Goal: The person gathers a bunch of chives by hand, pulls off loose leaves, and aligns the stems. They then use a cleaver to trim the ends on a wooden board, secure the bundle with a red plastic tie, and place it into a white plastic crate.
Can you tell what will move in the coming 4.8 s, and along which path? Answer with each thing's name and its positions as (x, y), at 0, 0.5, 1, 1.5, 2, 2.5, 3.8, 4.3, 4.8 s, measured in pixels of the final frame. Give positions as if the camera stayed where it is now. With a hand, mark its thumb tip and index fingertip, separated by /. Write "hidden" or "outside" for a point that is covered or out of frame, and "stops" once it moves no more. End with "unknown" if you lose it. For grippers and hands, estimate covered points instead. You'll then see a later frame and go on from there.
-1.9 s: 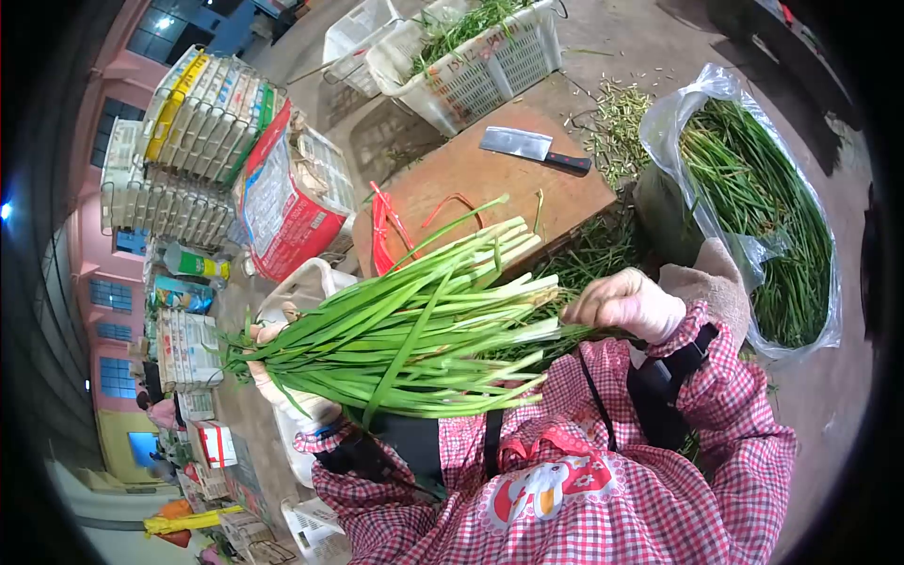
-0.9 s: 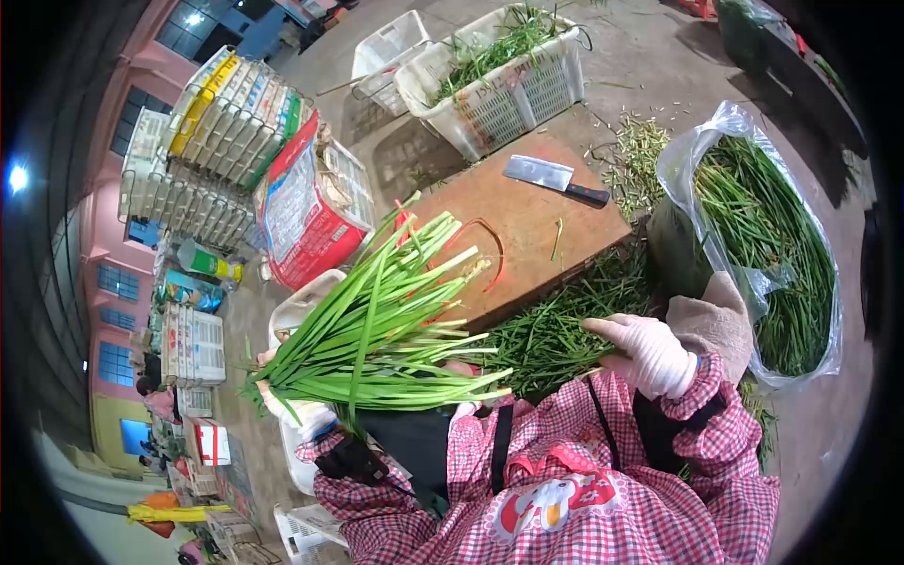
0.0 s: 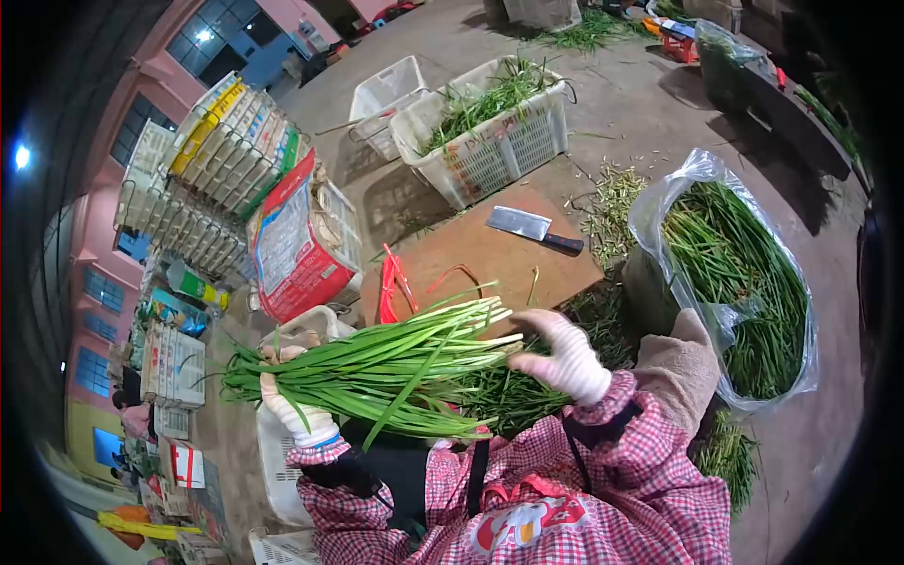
bunch of green chives: (370, 367) (374, 367) (378, 369) (379, 373) (354, 380) (365, 378) (357, 377) (368, 377) (358, 377)
left hand: (267, 365)/(278, 354) (292, 334)/(312, 328) (293, 365)/(291, 361) (286, 358)/(282, 359) (264, 360)/(274, 359) (262, 359)/(274, 363) (250, 373)/(256, 364) (262, 356)/(267, 343) (257, 358)/(260, 356)
right hand: (515, 361)/(518, 329) (507, 387)/(507, 372) (491, 464)/(472, 455) (509, 417)/(497, 386) (558, 411)/(558, 396) (414, 430)/(420, 418) (474, 398)/(461, 382) (469, 412)/(453, 407) (580, 423)/(580, 414)

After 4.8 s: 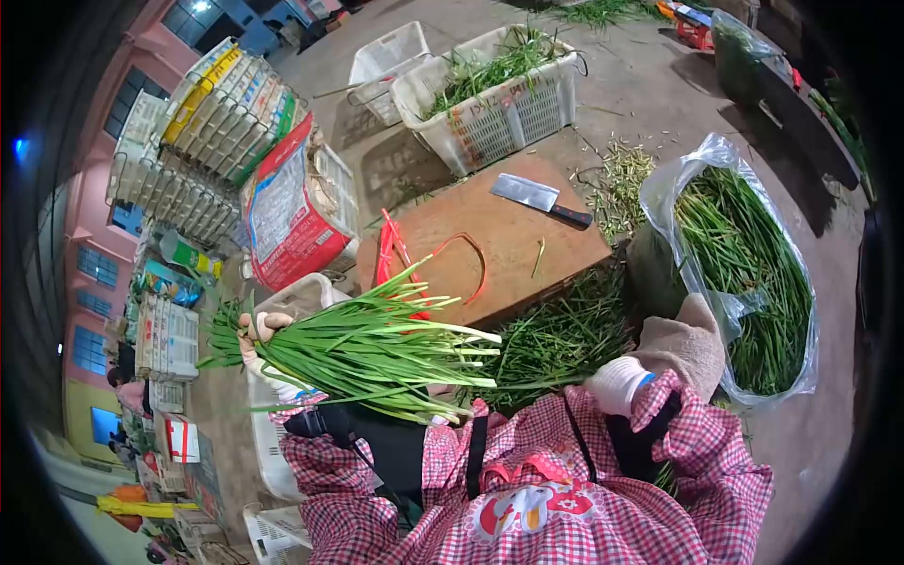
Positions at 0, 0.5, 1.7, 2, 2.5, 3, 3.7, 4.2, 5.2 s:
bunch of green chives: (353, 350) (349, 363) (320, 364) (317, 369) (337, 357) (334, 351) (341, 345) (347, 343) (362, 346)
left hand: (246, 331)/(249, 330) (241, 344)/(242, 344) (221, 347)/(229, 338) (218, 353)/(226, 342) (234, 325)/(248, 332) (233, 330)/(239, 319) (249, 324)/(264, 319) (248, 335)/(264, 331) (259, 335)/(275, 325)
right hand: (584, 405)/(584, 396) (493, 366)/(476, 350) (591, 385)/(593, 388) (573, 393)/(558, 369) (450, 397)/(448, 382) (574, 415)/(573, 380) (436, 410)/(440, 405) (555, 429)/(551, 413) (442, 419)/(440, 406)

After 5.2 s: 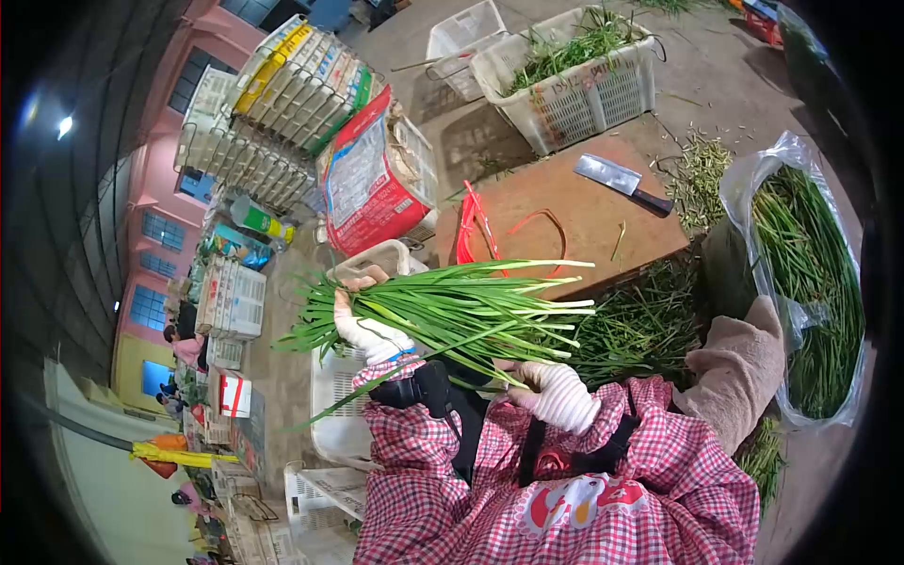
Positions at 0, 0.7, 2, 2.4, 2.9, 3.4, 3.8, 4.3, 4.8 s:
bunch of green chives: (441, 311) (443, 298) (416, 302) (422, 318) (425, 328) (440, 340) (421, 330) (427, 314) (396, 288)
left hand: (336, 293)/(354, 283) (336, 284)/(348, 276) (310, 290)/(317, 284) (308, 302)/(313, 294) (307, 286)/(314, 281) (301, 304)/(301, 288) (304, 288)/(301, 276) (324, 279)/(332, 264) (320, 246)/(328, 241)
right hand: (511, 393)/(510, 380) (578, 398)/(573, 373) (636, 393)/(623, 365) (592, 384)/(585, 366) (578, 352)/(570, 324) (566, 372)/(555, 368) (659, 383)/(660, 371) (529, 409)/(539, 382) (642, 402)/(647, 357)

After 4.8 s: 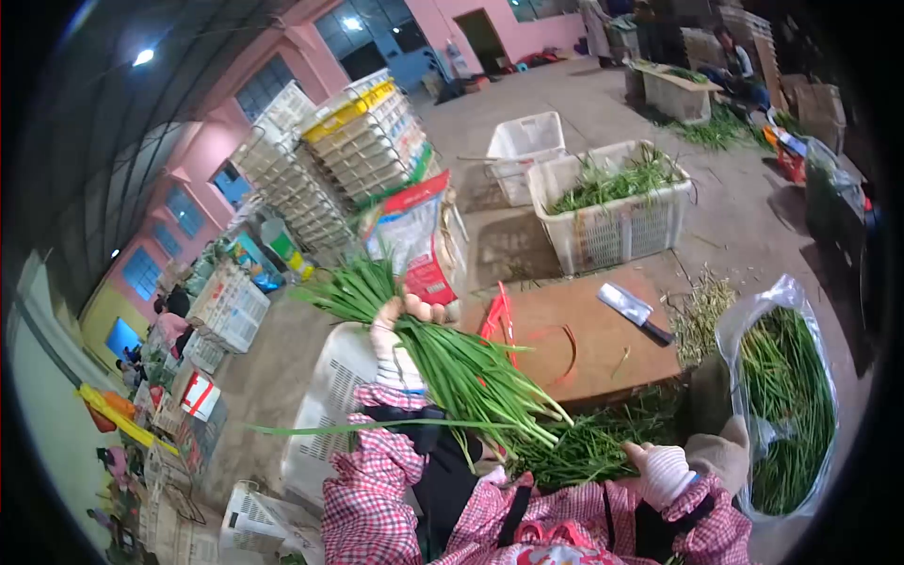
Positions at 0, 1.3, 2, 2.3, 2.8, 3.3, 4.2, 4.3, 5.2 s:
bunch of green chives: (445, 356) (658, 395) (660, 237) (589, 278) (612, 297) (597, 343) stops
left hand: (389, 302)/(401, 300) (536, 347)/(545, 339) (612, 332)/(609, 290) (598, 321)/(605, 317) (569, 336)/(601, 345) (586, 388)/(606, 394) (592, 398)/(603, 405) (592, 398)/(602, 403) (590, 420)/(597, 422)
right hand: (620, 488)/(630, 454) (688, 363)/(670, 359) (612, 287)/(615, 267) (590, 301)/(595, 281) (609, 278)/(605, 281) (626, 342)/(639, 335) (625, 409)/(618, 412) (618, 411)/(613, 414) (605, 416)/(587, 436)

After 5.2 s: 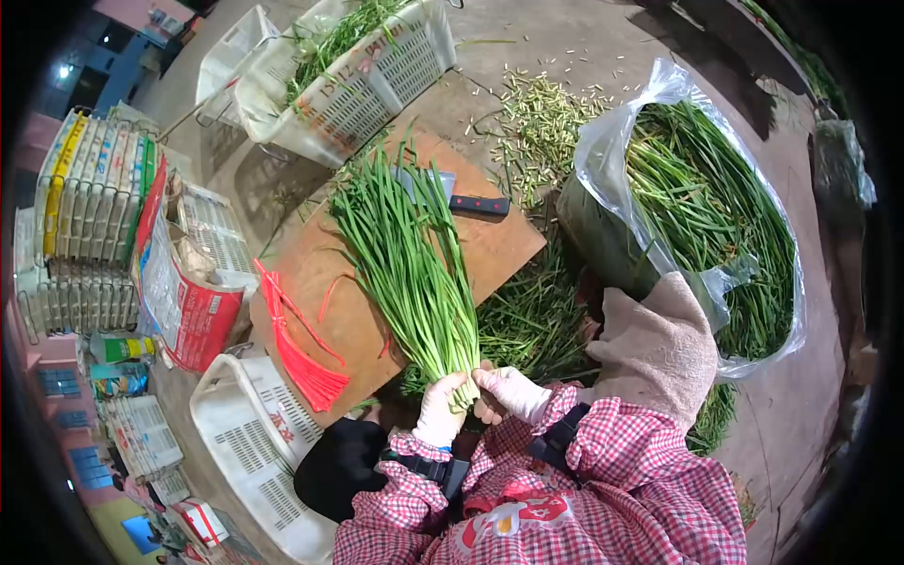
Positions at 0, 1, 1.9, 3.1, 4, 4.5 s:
bunch of green chives: (414, 275) (382, 323) (374, 416) (429, 441) (335, 474) (258, 299)
left hand: (461, 376)/(472, 365) (420, 443)/(434, 430) (379, 534)/(392, 511) (305, 559)/(299, 534) (214, 519)/(192, 501) (198, 465)/(145, 425)
right hand: (476, 368)/(471, 397) (437, 363)/(451, 341) (456, 456)/(458, 431) outside unknown

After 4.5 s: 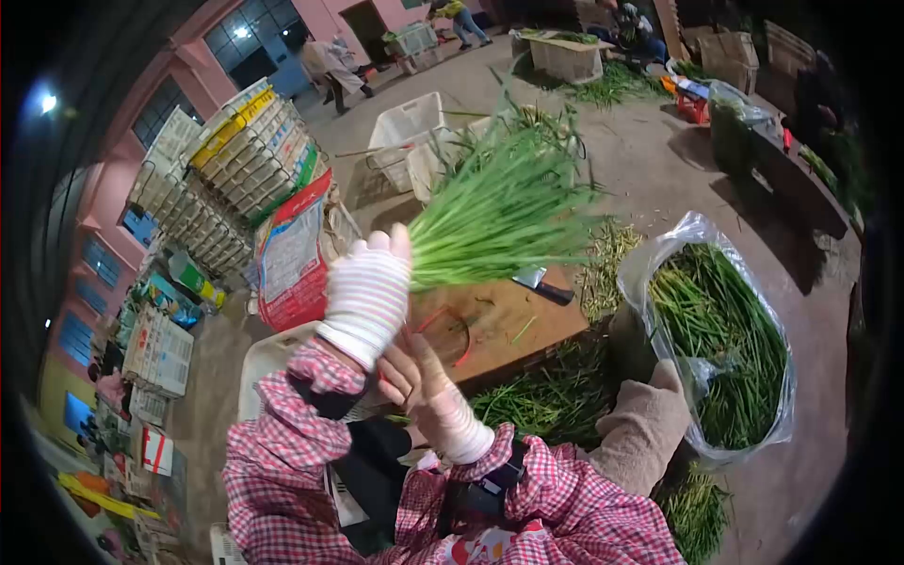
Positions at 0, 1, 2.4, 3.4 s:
bunch of green chives: (487, 219) (599, 263) (618, 325) (446, 277)
curved red plastic tie: (460, 321) (460, 321) (459, 298) (491, 286)
left hand: (384, 278)/(391, 239) (424, 314)/(418, 298) (453, 328)/(451, 332) (447, 336)/(443, 339)
right hand: (444, 385)/(408, 335) (567, 345)/(567, 309) (552, 392)/(565, 371) (445, 305)/(457, 291)

